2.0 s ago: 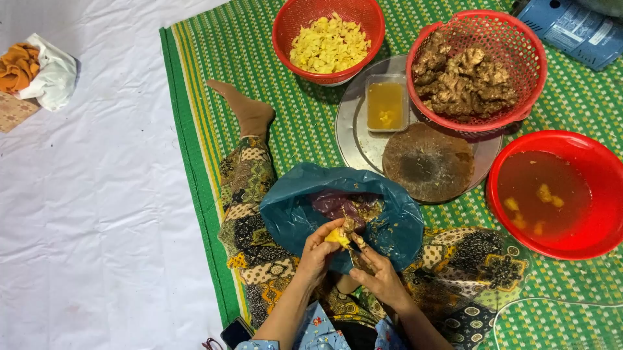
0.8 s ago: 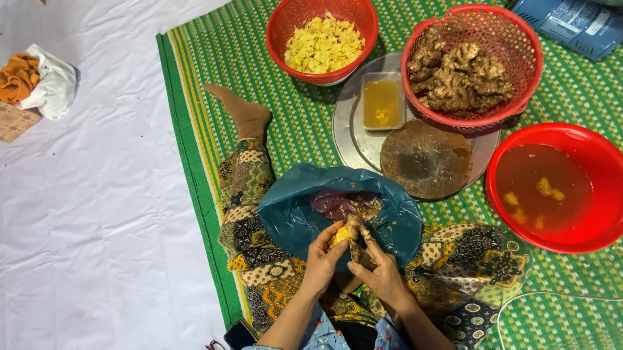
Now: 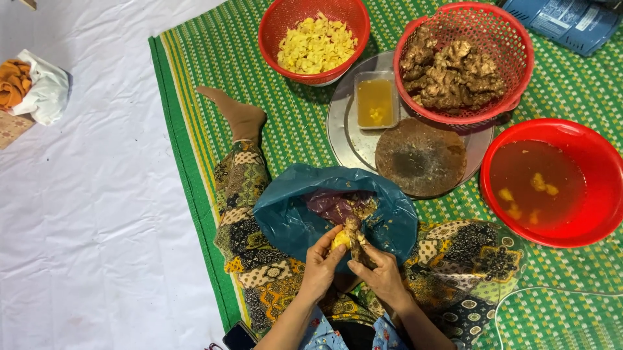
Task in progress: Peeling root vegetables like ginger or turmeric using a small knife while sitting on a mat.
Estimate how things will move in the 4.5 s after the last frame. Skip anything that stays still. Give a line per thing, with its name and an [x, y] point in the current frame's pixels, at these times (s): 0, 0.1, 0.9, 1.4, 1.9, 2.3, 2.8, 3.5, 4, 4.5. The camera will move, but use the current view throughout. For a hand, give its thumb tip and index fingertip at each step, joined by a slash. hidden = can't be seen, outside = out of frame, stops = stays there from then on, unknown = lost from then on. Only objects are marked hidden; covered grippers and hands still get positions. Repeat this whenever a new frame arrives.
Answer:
partly peeled yellow ginger piece: [343, 238] [343, 238] [347, 241] [343, 240] [346, 243] [347, 246] [345, 247] [344, 251] [342, 250] [340, 253]
small knife: [357, 252] [357, 252] [364, 250] [358, 254] [361, 255] [362, 257] [363, 256] [361, 260] [359, 265] [356, 258]
left hand: [345, 249]/[343, 228] [346, 249]/[342, 228] [347, 252]/[345, 230] [347, 251]/[343, 228] [349, 255]/[344, 232] [349, 258]/[347, 235] [347, 258]/[343, 235] [346, 263]/[345, 240] stops
right hand: [352, 265]/[353, 257] [353, 265]/[352, 256] [359, 262]/[355, 248] [353, 270]/[350, 256] [355, 269]/[356, 264] [355, 269]/[365, 271] [354, 267]/[360, 242] [352, 271]/[362, 238] [350, 276]/[360, 233] [348, 269]/[353, 244]

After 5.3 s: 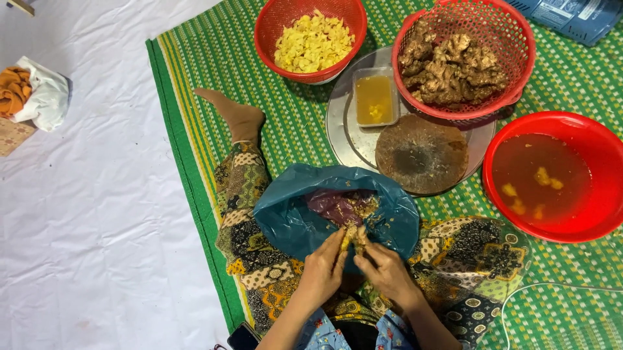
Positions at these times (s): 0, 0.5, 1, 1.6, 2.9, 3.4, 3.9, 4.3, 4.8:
partly peeled yellow ginger piece: [347, 239] [342, 247] [345, 246] [343, 249] [347, 256] [341, 250] [337, 240] [329, 239] [330, 246]
small knife: [359, 247] [361, 261] [362, 262] [359, 263] [373, 290] [369, 286] [352, 269] stops
left hand: [344, 255]/[341, 231] [335, 240]/[343, 235] [346, 255]/[345, 234] [346, 258]/[343, 239] [348, 268]/[339, 229] [346, 269]/[338, 226] [335, 262]/[330, 222] [334, 261]/[331, 219] [333, 266]/[330, 231]
right hand: [359, 258]/[354, 242] [352, 275]/[355, 257] [353, 275]/[362, 230] [354, 274]/[362, 232] [364, 314]/[380, 247] [352, 317]/[376, 239] [333, 295]/[370, 220] [333, 291]/[348, 233] [334, 291]/[351, 232]

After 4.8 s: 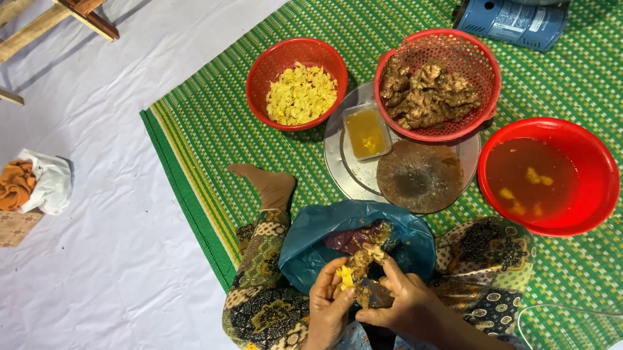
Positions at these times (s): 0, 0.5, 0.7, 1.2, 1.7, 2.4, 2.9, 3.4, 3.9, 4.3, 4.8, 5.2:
partly peeled yellow ginger piece: [349, 274] [349, 279] [352, 285] [353, 289] [345, 282] [346, 290] [344, 275] [344, 273] [347, 288] [344, 282] [347, 290] [347, 292]
small knife: [375, 293] [375, 296] [377, 290] [378, 288] [370, 298] [374, 296] [368, 301] [366, 303] [372, 296] [367, 302] [372, 297] [372, 298]
left hand: [357, 293]/[346, 259] [357, 298]/[345, 266] [360, 302]/[349, 270] [360, 306]/[348, 276] [355, 299]/[343, 269] [356, 307]/[344, 277] [345, 286]/[337, 256] [345, 283]/[340, 254] [350, 296]/[347, 265] [344, 290]/[342, 261] [346, 294]/[348, 265] [345, 295]/[347, 269]
right hand: [363, 317]/[367, 257] [364, 319]/[360, 260] [365, 313]/[373, 287] [362, 312]/[369, 281] [364, 321]/[361, 283] [355, 316]/[358, 265] [360, 326]/[361, 251] [362, 325]/[360, 247] [365, 320]/[361, 267] [363, 328]/[360, 258] [367, 322]/[362, 279] [364, 324]/[359, 267]

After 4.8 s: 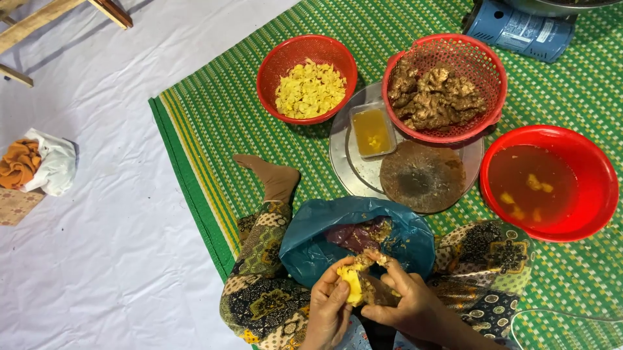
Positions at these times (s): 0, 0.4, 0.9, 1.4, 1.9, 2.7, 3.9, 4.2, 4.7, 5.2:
partly peeled yellow ginger piece: [350, 282] [350, 285] [354, 288] [351, 291] [351, 293] [351, 294] [344, 259] stops
small knife: [375, 290] [375, 291] [380, 288] [376, 292] [376, 293] [373, 291] [363, 243] [369, 265] stops
left hand: [350, 286]/[352, 259] [348, 287]/[350, 262] [350, 292]/[352, 268] [345, 292]/[352, 270] [345, 296]/[351, 274] [353, 302]/[354, 270] [344, 266]/[343, 245] [348, 265]/[345, 246] [352, 270]/[348, 249] [347, 266]/[341, 246]
right hand: [370, 314]/[365, 273] [367, 315]/[363, 261] [371, 316]/[364, 260] [368, 319]/[364, 264] [366, 318]/[361, 266] [367, 315]/[361, 262] [372, 252]/[380, 261] [363, 282]/[356, 239] [363, 284]/[360, 276] [365, 276]/[354, 241]

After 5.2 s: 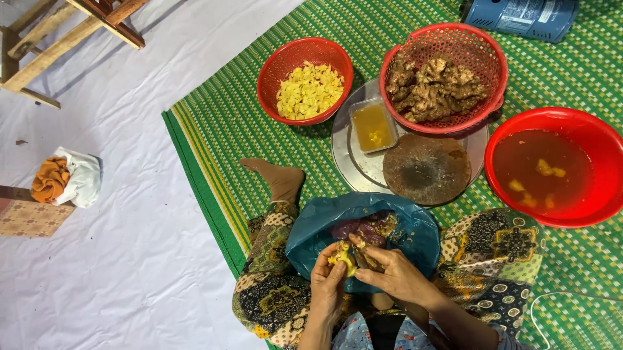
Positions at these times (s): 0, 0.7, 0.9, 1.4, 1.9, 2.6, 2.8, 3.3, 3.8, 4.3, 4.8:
partly peeled yellow ginger piece: [344, 259] [346, 263] [349, 267] [354, 272] [351, 280] stops
small knife: [364, 259] [365, 260] [366, 258] [368, 271] [370, 267] [369, 269] [367, 277] [369, 272] [369, 278] stops
left hand: [345, 264]/[340, 245] [352, 274]/[346, 252] [344, 269]/[347, 248] [349, 266]/[358, 248] [340, 271]/[356, 261] stops
right hand: [358, 273]/[348, 239] [361, 277]/[357, 276] [366, 271]/[356, 267] [363, 290]/[358, 270] [365, 284]/[386, 288] [366, 286]/[380, 287] [359, 296]/[350, 254] [366, 288]/[378, 290] [363, 296]/[352, 255] [366, 293]/[364, 282] [362, 297]/[351, 258]

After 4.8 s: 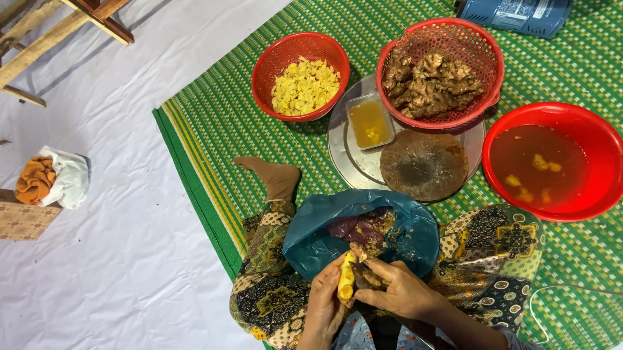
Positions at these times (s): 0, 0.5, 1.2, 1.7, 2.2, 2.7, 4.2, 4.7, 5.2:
small knife: [366, 276] [365, 275] [367, 276] [370, 271] [379, 272] [370, 283] [371, 283] [368, 284] [376, 282]
left hand: [337, 267]/[351, 256] [333, 270]/[345, 256] [343, 276]/[347, 257] [345, 278]/[347, 258] [337, 269]/[345, 250] [318, 262]/[353, 251] [334, 273]/[355, 259] stops
right hand: [360, 295]/[348, 256] [359, 292]/[373, 295] [362, 293]/[350, 262] [368, 285]/[375, 291] [378, 294]/[371, 282] [366, 307]/[356, 248] [367, 309]/[355, 255] [366, 307]/[353, 255] [374, 301]/[354, 264]

